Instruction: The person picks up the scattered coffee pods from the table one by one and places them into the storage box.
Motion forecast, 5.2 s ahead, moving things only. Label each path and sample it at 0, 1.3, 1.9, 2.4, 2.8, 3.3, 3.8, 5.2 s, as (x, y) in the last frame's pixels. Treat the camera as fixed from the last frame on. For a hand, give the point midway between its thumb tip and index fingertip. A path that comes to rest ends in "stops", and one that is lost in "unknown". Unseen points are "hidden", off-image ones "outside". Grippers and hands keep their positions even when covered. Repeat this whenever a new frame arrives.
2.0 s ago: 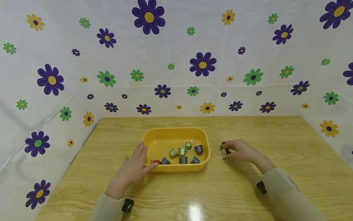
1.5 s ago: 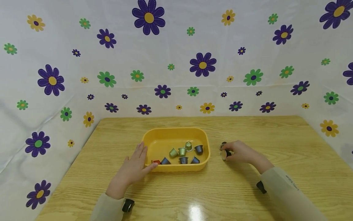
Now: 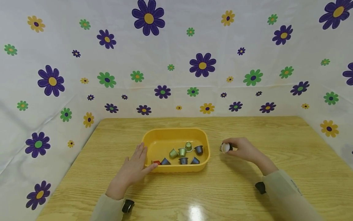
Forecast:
black coffee pod with silver lid: (227, 147) (220, 139) (203, 136) (190, 135) (182, 135) (167, 144) stops
right hand: (216, 145) (209, 137) (194, 135) (182, 133) (174, 134) (171, 134) unknown

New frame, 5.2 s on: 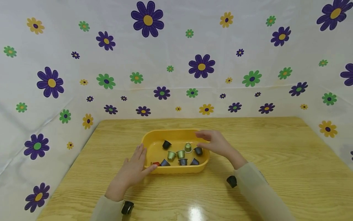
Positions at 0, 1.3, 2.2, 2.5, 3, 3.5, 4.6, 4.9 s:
right hand: (189, 137) (205, 140) (210, 141) (212, 142) (213, 144) (213, 145) (213, 150) (212, 149)

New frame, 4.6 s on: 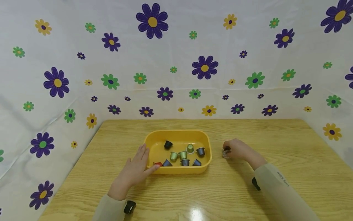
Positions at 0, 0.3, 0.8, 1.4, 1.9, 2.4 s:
dark purple coffee pod: (226, 152) (225, 151) (224, 147) (219, 144) (203, 141) (191, 137)
right hand: (216, 151) (215, 150) (214, 146) (209, 143) (193, 140) (182, 137)

